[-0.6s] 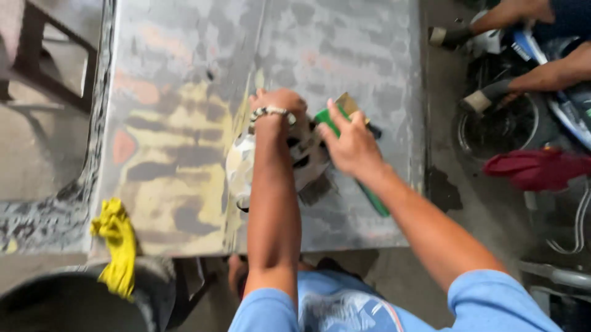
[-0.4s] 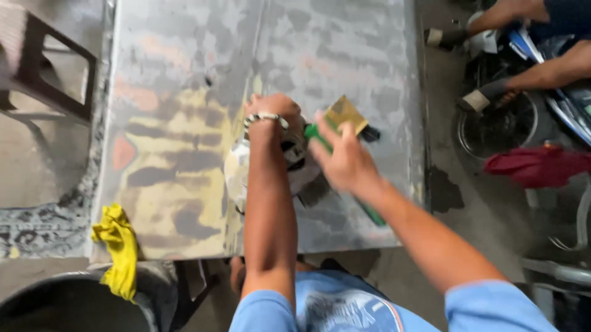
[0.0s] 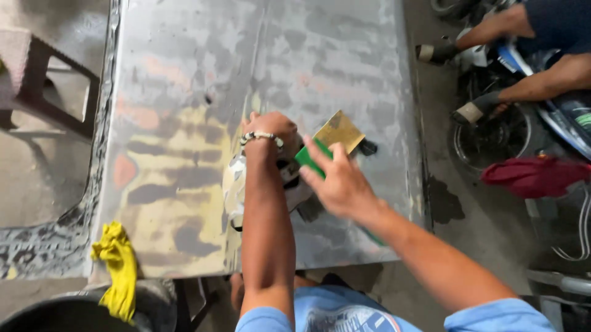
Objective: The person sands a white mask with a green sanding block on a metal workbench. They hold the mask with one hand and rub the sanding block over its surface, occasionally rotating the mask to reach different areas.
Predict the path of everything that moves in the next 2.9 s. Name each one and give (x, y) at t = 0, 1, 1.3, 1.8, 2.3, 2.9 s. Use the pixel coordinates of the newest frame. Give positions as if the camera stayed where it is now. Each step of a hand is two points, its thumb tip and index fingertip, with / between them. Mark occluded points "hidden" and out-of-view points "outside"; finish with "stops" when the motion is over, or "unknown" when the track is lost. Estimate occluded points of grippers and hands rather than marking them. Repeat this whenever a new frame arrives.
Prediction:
white vented mask: (271, 179) (266, 169) (270, 165) (256, 165) (260, 154) (256, 173)
green sanding block: (340, 192) (332, 191) (342, 180) (330, 192) (329, 200) (315, 211)
left hand: (291, 136)/(285, 125) (278, 125)/(267, 124) (278, 133)/(274, 131) (270, 166)/(262, 174) (271, 150)/(262, 150) (272, 164)/(273, 168)
right hand: (303, 171)/(307, 138) (305, 166)/(312, 132) (313, 153)/(318, 123) (299, 164)/(301, 131) (293, 185)/(294, 147) (289, 189)/(301, 145)

